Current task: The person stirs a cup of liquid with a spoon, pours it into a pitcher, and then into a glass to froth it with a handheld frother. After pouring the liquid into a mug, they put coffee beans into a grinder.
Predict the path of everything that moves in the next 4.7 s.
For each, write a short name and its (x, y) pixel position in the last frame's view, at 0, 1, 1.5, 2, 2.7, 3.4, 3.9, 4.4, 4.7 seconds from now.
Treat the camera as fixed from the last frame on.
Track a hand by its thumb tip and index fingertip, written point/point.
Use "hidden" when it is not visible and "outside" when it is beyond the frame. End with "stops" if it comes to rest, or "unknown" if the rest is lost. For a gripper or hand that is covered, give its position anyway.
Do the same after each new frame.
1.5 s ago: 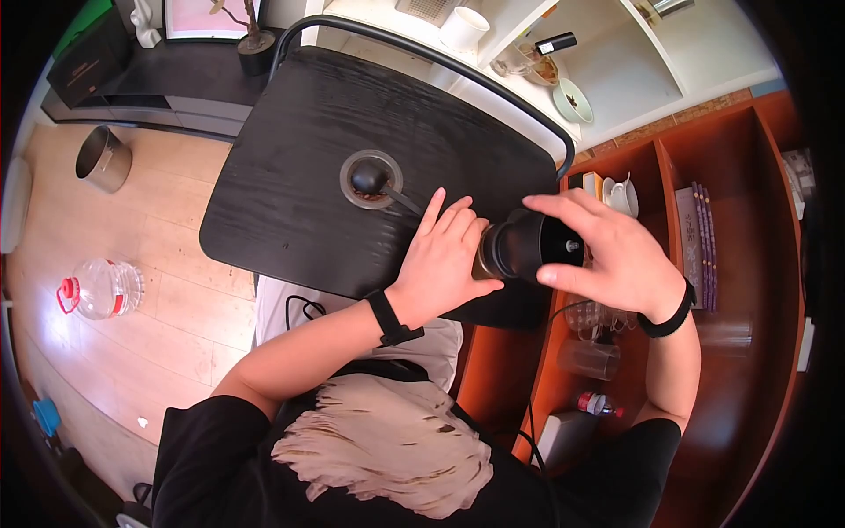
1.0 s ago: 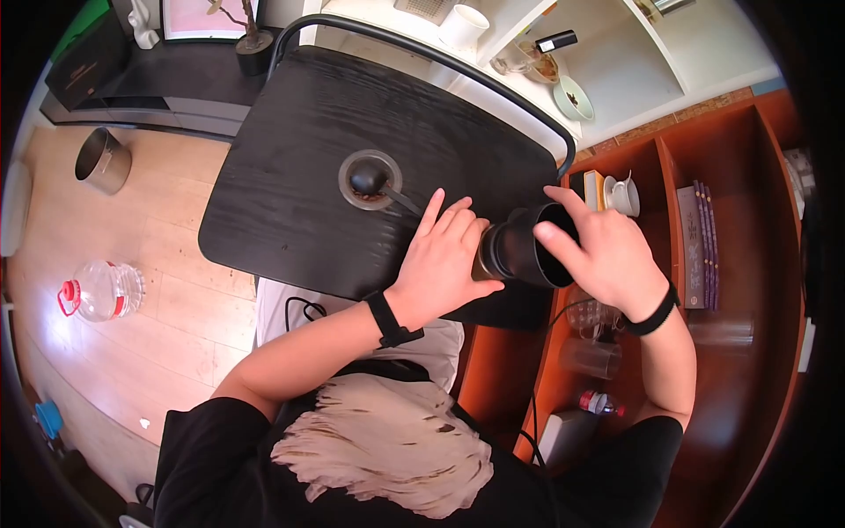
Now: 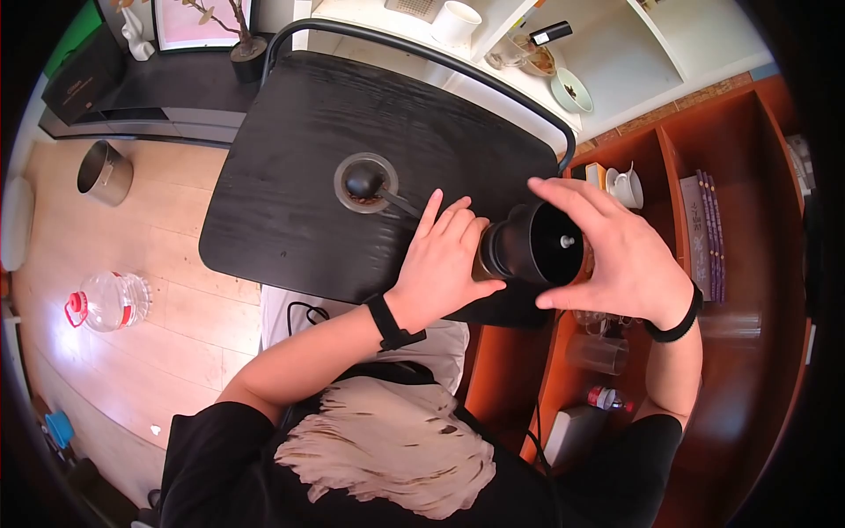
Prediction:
black manual coffee grinder with glass jar: (528, 246) (527, 244) (526, 246) (535, 248) (504, 246) stops
round black grinder lid: hidden hidden hidden hidden (535, 232) (547, 230) (613, 220) (572, 245) (573, 241)
small white-topped grinder knob: hidden hidden hidden hidden (538, 230) (551, 227) (625, 218) (585, 241) (585, 236)
right hand: (538, 282)/(542, 176) (554, 272)/(548, 168) (541, 282)/(541, 195) (548, 289)/(556, 188) (523, 254)/(541, 212) (531, 251)/(549, 208) (605, 253)/(623, 196) (559, 293)/(579, 217) (558, 285)/(583, 216)

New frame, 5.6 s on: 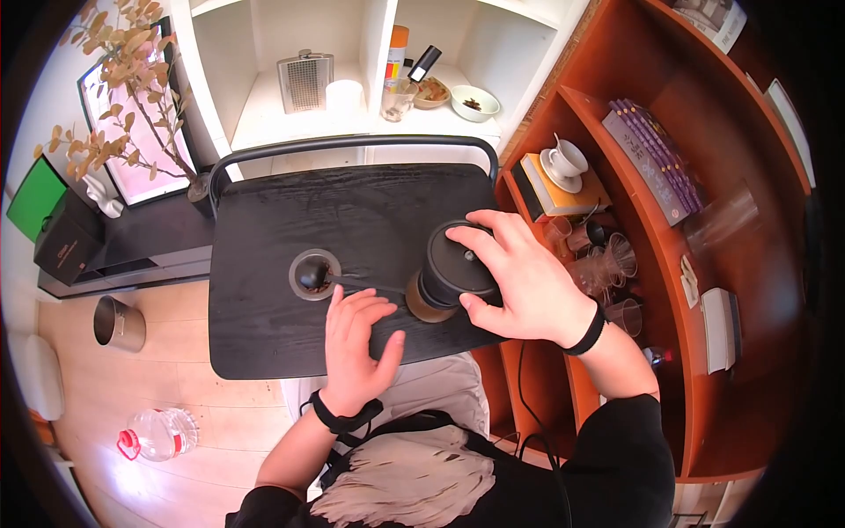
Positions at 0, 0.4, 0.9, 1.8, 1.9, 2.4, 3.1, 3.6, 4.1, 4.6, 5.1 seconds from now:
black manual coffee grinder with glass jar: (442, 281) (458, 274) (460, 275) (457, 276) (455, 278) (460, 272) (470, 269) (466, 269) (454, 271) stops
small white-topped grinder knob: (479, 251) (483, 251) (479, 252) (456, 259) hidden hidden hidden hidden hidden (488, 258) (491, 257)
left hand: (397, 333)/(391, 309) (489, 306)/(439, 218) (483, 295)/(444, 221) (479, 295)/(443, 222) (482, 301)/(439, 224) (455, 313)/(427, 254) (453, 310)/(431, 262) (458, 317)/(429, 258) (467, 299)/(436, 257) stops
right hand: (470, 297)/(462, 230) (487, 267)/(470, 227) (492, 248)/(473, 234) (469, 270)/(456, 247) (466, 268)/(452, 247) (492, 253)/(482, 211) (460, 311)/(462, 218) (491, 300)/(478, 220) (494, 238)/(471, 219) (477, 264)/(459, 237) (490, 268)/(465, 217)

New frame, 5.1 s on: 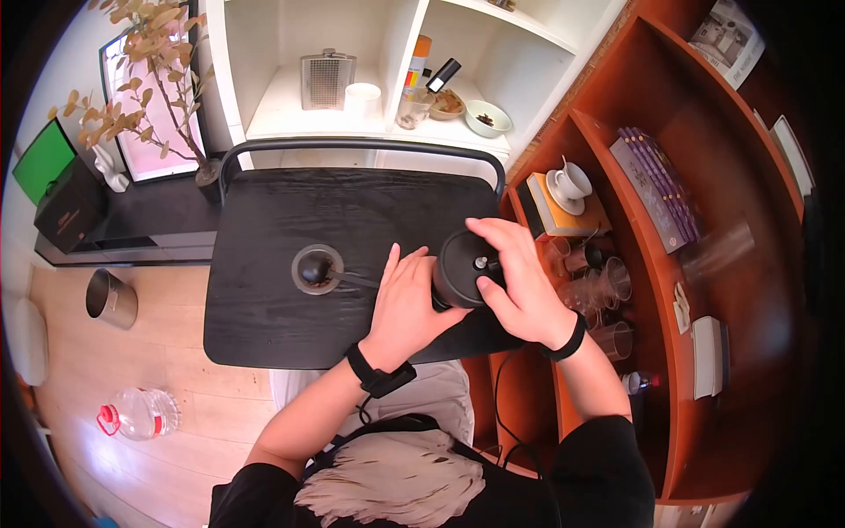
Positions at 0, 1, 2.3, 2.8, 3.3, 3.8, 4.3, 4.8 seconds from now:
small white-topped grinder knob: (494, 267) (492, 257) (494, 263) (481, 265) (475, 270) (483, 271) stops
left hand: (466, 305)/(437, 263) (464, 305)/(438, 264) (448, 312)/(431, 281) (449, 318)/(438, 271) (446, 318)/(442, 269) (456, 326)/(444, 273) (450, 325)/(445, 269) (445, 329)/(443, 265)
right hand: (491, 278)/(472, 225) (494, 277)/(482, 264) (441, 310)/(449, 272) (456, 322)/(472, 235) (445, 317)/(463, 254) (465, 330)/(460, 245) (459, 327)/(462, 253) (464, 326)/(466, 252)

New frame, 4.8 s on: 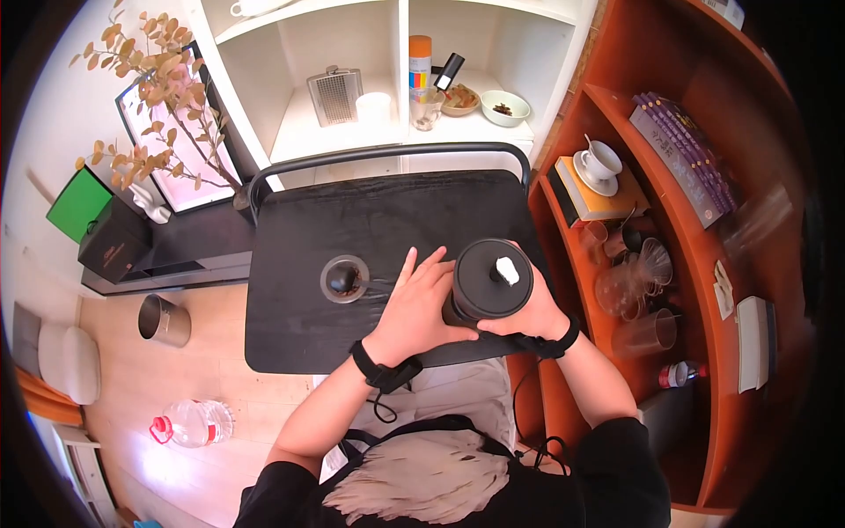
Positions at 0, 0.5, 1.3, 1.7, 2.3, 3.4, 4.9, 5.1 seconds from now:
black manual coffee grinder with glass jar: (485, 288) (486, 289) (492, 275) (497, 252) (409, 196) (276, 158) (281, 113) (281, 113)
round black grinder lid: (494, 277) (494, 278) (502, 262) (507, 234) (407, 167) (261, 127) (271, 89) (271, 89)
small white-topped grinder knob: (506, 271) (508, 272) (512, 254) (516, 224) (408, 154) (253, 114) (269, 80) (269, 80)
left hand: (470, 329)/(462, 265) (472, 324)/(460, 277) (488, 309)/(479, 268) (492, 288)/(483, 248) (413, 222)/(412, 190) (286, 163)/(280, 148) (229, 162)/(229, 156) (160, 272)/(171, 265)
right hand: (480, 326)/(480, 250) (475, 327)/(483, 251) (536, 325)/(551, 287) (519, 318)/(521, 306) (515, 316)/(516, 311) (503, 321)/(507, 314) (498, 310)/(507, 282) (433, 310)/(425, 238)

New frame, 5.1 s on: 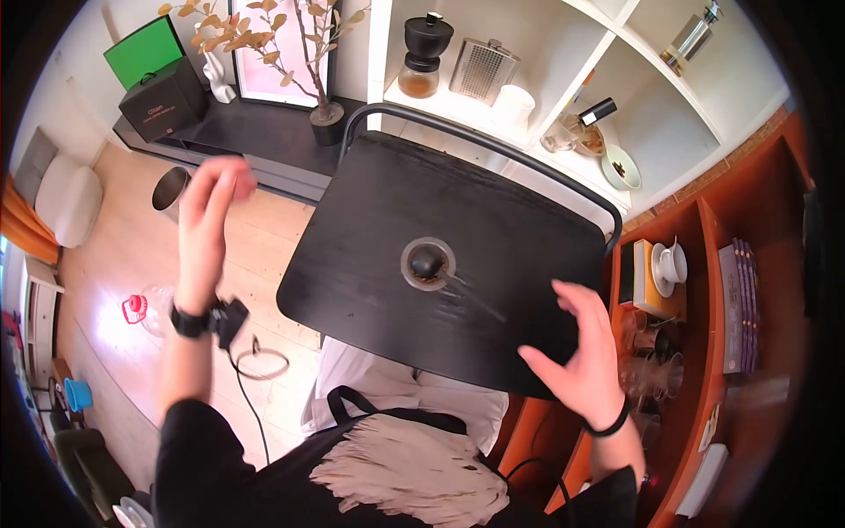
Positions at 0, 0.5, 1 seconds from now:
left hand: (229, 172)/(246, 168) (273, 275)/(289, 286) (296, 284)/(300, 293)
right hand: (528, 351)/(560, 286) (421, 300)/(431, 226) (420, 282)/(427, 218)

